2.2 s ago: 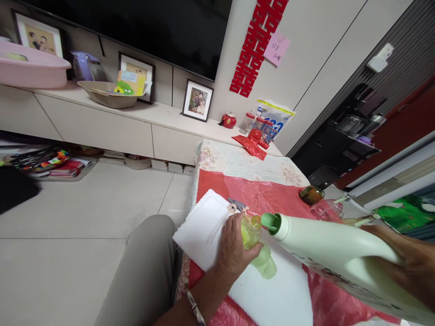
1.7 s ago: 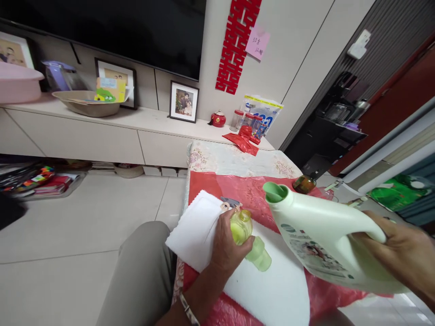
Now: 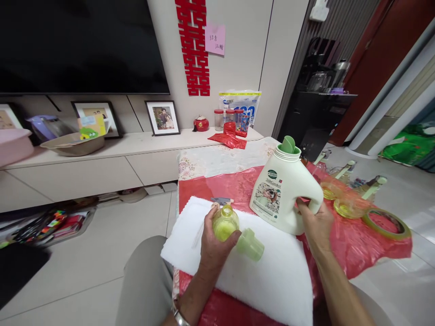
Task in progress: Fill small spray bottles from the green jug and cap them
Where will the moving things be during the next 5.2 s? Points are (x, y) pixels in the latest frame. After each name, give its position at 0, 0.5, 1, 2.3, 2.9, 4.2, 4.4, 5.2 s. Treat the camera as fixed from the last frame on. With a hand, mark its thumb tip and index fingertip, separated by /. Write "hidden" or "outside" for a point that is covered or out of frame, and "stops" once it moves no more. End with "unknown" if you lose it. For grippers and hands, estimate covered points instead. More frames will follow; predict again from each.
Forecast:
small round yellow bottle: (225, 225) (226, 225) (226, 227) (226, 230) (226, 230) (226, 230) (226, 230) (231, 236)
grey and pink spray head: (222, 201) (222, 201) (222, 201) (222, 201) (222, 201) (316, 217) (355, 215) (334, 224)
left hand: (238, 230)/(217, 207) (236, 230)/(219, 209) (236, 228)/(218, 208) (204, 217)/(204, 212) (204, 213)/(206, 217) (227, 263)/(232, 249) (223, 247)/(210, 216) (231, 254)/(221, 219)
right hand: (298, 200)/(301, 198) (299, 212)/(304, 204) (299, 215)/(305, 203) (319, 219)/(324, 210) (324, 221)/(327, 213) (312, 233)/(304, 218) (350, 228)/(348, 219) (323, 235)/(323, 220)

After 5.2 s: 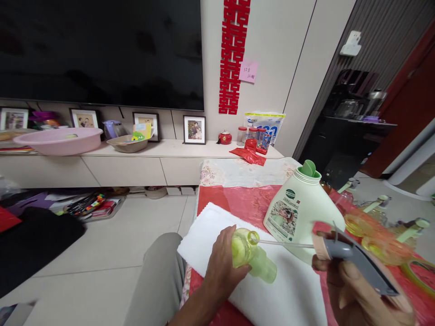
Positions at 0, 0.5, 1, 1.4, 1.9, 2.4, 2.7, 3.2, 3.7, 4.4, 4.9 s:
grey and pink spray head: (357, 260) (276, 219) (261, 221) (264, 224) (262, 227) (259, 230) (257, 231) (252, 233) (248, 230) stops
left hand: (241, 266)/(235, 228) (245, 268)/(235, 229) (249, 268)/(234, 228) (250, 268)/(235, 228) (248, 265)/(233, 227) (246, 240)/(243, 228) (244, 238)/(243, 228) (245, 239)/(246, 227) (241, 236)/(245, 223) (238, 233)/(245, 229) (238, 234)/(246, 228)
right hand: (337, 259)/(339, 245) (262, 222)/(261, 216) (248, 225)/(246, 223) (250, 228)/(248, 221) (249, 230)/(245, 222) (247, 232)/(242, 221) (245, 232)/(242, 220) (254, 240)/(244, 226) (248, 236)/(243, 226) (244, 237)/(240, 232) (242, 238)/(243, 237)

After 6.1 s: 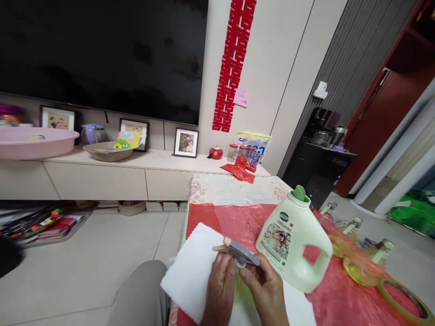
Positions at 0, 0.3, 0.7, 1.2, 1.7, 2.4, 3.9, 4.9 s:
small round yellow bottle: (240, 283) (238, 281) (239, 280) (237, 279) (238, 280) (238, 281) (229, 278) (227, 282)
left hand: (234, 260)/(241, 253) (237, 261)/(242, 252) (238, 262)/(242, 251) (236, 261)/(236, 252) (236, 260)/(239, 254) (234, 258)/(241, 255) (228, 271)/(227, 247) (233, 301)/(223, 260)
right hand: (241, 269)/(242, 267) (240, 269)/(242, 267) (244, 268)/(239, 250) (240, 265)/(238, 254) (240, 267)/(238, 253) (238, 265)/(237, 254) (238, 264)/(236, 254) (235, 272)/(235, 235)

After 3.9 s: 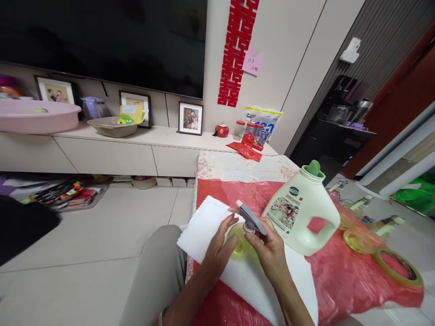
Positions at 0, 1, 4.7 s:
left hand: (237, 235)/(236, 216) (240, 258)/(231, 227) (238, 255)/(243, 239)
right hand: (247, 230)/(245, 222) (244, 236)/(244, 206) (346, 188)/(343, 181)

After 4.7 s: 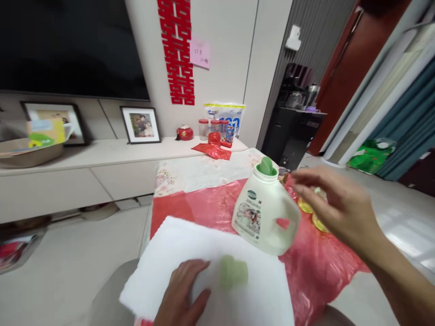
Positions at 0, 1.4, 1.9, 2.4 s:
translucent green jug cap: (233, 273) (291, 158) (275, 156) (271, 160)
right hand: (298, 186)/(294, 178) (294, 157)/(295, 143) (267, 143)/(269, 139) (261, 148)/(263, 149)

